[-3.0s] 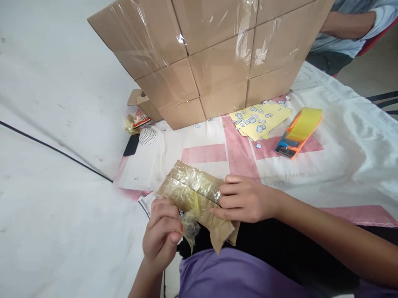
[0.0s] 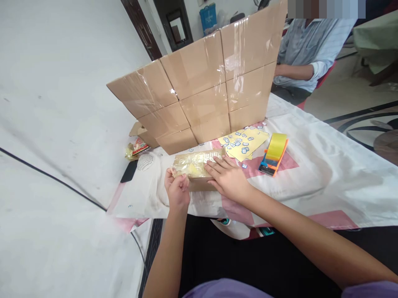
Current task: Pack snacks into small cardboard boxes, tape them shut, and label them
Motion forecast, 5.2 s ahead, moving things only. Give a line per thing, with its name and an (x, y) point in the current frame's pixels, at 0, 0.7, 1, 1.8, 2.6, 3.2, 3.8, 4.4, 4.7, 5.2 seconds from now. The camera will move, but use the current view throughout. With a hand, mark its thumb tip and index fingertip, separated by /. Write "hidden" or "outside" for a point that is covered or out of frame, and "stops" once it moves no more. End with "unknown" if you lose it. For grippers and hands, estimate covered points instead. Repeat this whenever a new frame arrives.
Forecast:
small taped cardboard box: (200, 170) (201, 166) (207, 164) (203, 165) (201, 163) (201, 163) (198, 168) (197, 169) (201, 168) (196, 174)
long crumpled strip of clear yellowish tape: (185, 170) (197, 163) (202, 159) (184, 162) (177, 162) (179, 162) (167, 174) (167, 172) (170, 172) (170, 188)
right hand: (209, 180)/(204, 166) (214, 173)/(210, 163) (214, 175)/(209, 162) (215, 175)/(210, 164) (211, 176)/(206, 166) (212, 176)/(207, 165) (211, 174)/(204, 164) (201, 177)/(200, 162) (183, 164)/(183, 164) (177, 167)/(186, 170)

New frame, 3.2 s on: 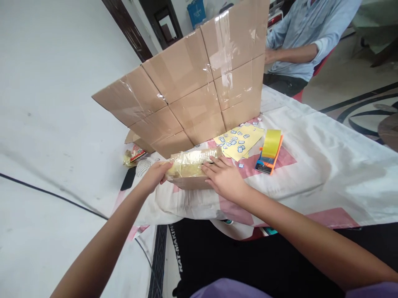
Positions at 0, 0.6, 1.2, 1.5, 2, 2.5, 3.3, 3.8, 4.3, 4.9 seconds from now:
small taped cardboard box: (195, 168) (192, 173) (190, 174) (193, 173) (189, 179) (192, 171) (198, 167) stops
long crumpled strip of clear yellowish tape: (171, 170) (161, 182) (159, 181) (162, 181) (164, 197) (42, 255) (162, 236) (191, 216) (195, 219) (207, 198)
left hand: (176, 164)/(168, 172) (157, 174)/(159, 180) (162, 179)/(154, 191) (161, 174)/(160, 188) (160, 195)/(166, 206) (27, 255)/(36, 265) (145, 244)/(134, 224) (185, 265)/(182, 259) (195, 222)/(191, 203) (200, 216)/(205, 200)
right hand: (206, 180)/(201, 169) (205, 179)/(198, 169) (194, 183)/(192, 168) (175, 171)/(177, 170) (170, 174)/(181, 176) (175, 159)/(183, 160) (174, 225)/(177, 235) (204, 202)/(203, 201) (209, 218)/(199, 222) (204, 207)/(194, 202)

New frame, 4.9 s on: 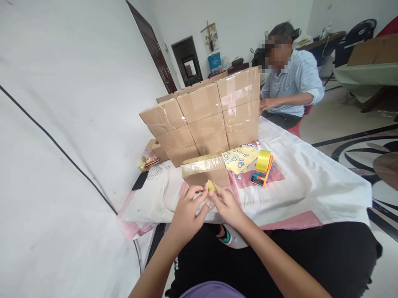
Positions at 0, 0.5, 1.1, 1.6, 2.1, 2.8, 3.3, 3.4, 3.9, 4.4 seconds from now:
long crumpled strip of clear yellowish tape: (210, 187) (206, 190) (211, 189) (211, 188) (217, 184) (208, 209) (209, 212) (207, 211) (206, 198) (162, 200)
left hand: (204, 200)/(208, 190) (198, 192)/(202, 191) (206, 194)/(202, 185) (208, 194)/(208, 198) (213, 193)/(214, 189) (207, 207)/(208, 197) (207, 208)/(209, 210) (209, 217)/(212, 209) (195, 202)/(195, 195) (159, 200)/(161, 200)
right hand: (207, 192)/(201, 189) (204, 196)/(202, 198) (208, 190)/(205, 193) (205, 192)/(207, 195) (215, 184)/(221, 195) (204, 204)/(212, 212) (205, 201)/(212, 215) (206, 200)/(214, 214) (206, 191)/(215, 203) (206, 216)/(211, 212)

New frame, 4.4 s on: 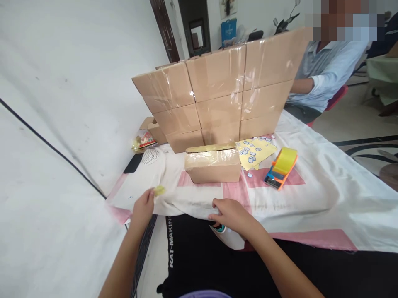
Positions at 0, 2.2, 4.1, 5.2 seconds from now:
small taped cardboard box: (213, 164) (213, 164) (239, 193) (241, 194)
right hand: (210, 217)/(216, 213) (232, 180)/(233, 191) unknown

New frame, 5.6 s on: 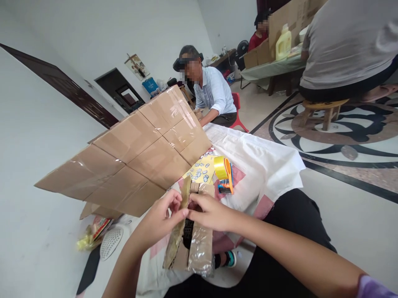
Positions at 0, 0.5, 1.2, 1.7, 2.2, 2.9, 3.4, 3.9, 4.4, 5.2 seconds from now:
left hand: (186, 204)/(181, 204) (180, 216)/(173, 226) (174, 218)/(170, 228) (177, 217)/(174, 227) (180, 208)/(175, 209) (178, 210)/(173, 208) (178, 208)/(172, 209) (180, 215)/(171, 222) (177, 213)/(174, 224) (178, 216)/(172, 228)
right hand: (185, 213)/(189, 213) (182, 215)/(186, 218) (179, 218)/(184, 220) (182, 215)/(186, 224) (176, 224)/(186, 223) (179, 222)/(185, 224) (183, 209)/(186, 218) (183, 212)/(189, 216) (184, 211)/(189, 216) (181, 208)/(188, 221)

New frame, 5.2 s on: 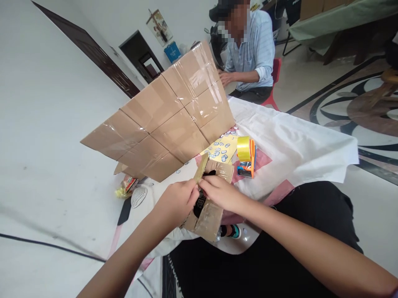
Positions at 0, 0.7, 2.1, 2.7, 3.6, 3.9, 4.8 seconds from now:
small taped cardboard box: (207, 200) (204, 210) (204, 223) (191, 215) (174, 220) (168, 221) (183, 215)
short scrap of clear yellowish tape: hidden (193, 198) (120, 179) (116, 194) (120, 188) (115, 193) (115, 193)
left hand: (195, 188)/(189, 198) (186, 193)/(179, 203) (105, 186)/(108, 198) (111, 203)/(112, 201) (123, 188)/(125, 190) (132, 190)/(136, 185) (191, 243)/(178, 223)
right hand: (198, 182)/(205, 195) (200, 197)/(210, 207) (208, 210)/(217, 217) (196, 205)/(205, 213) unknown

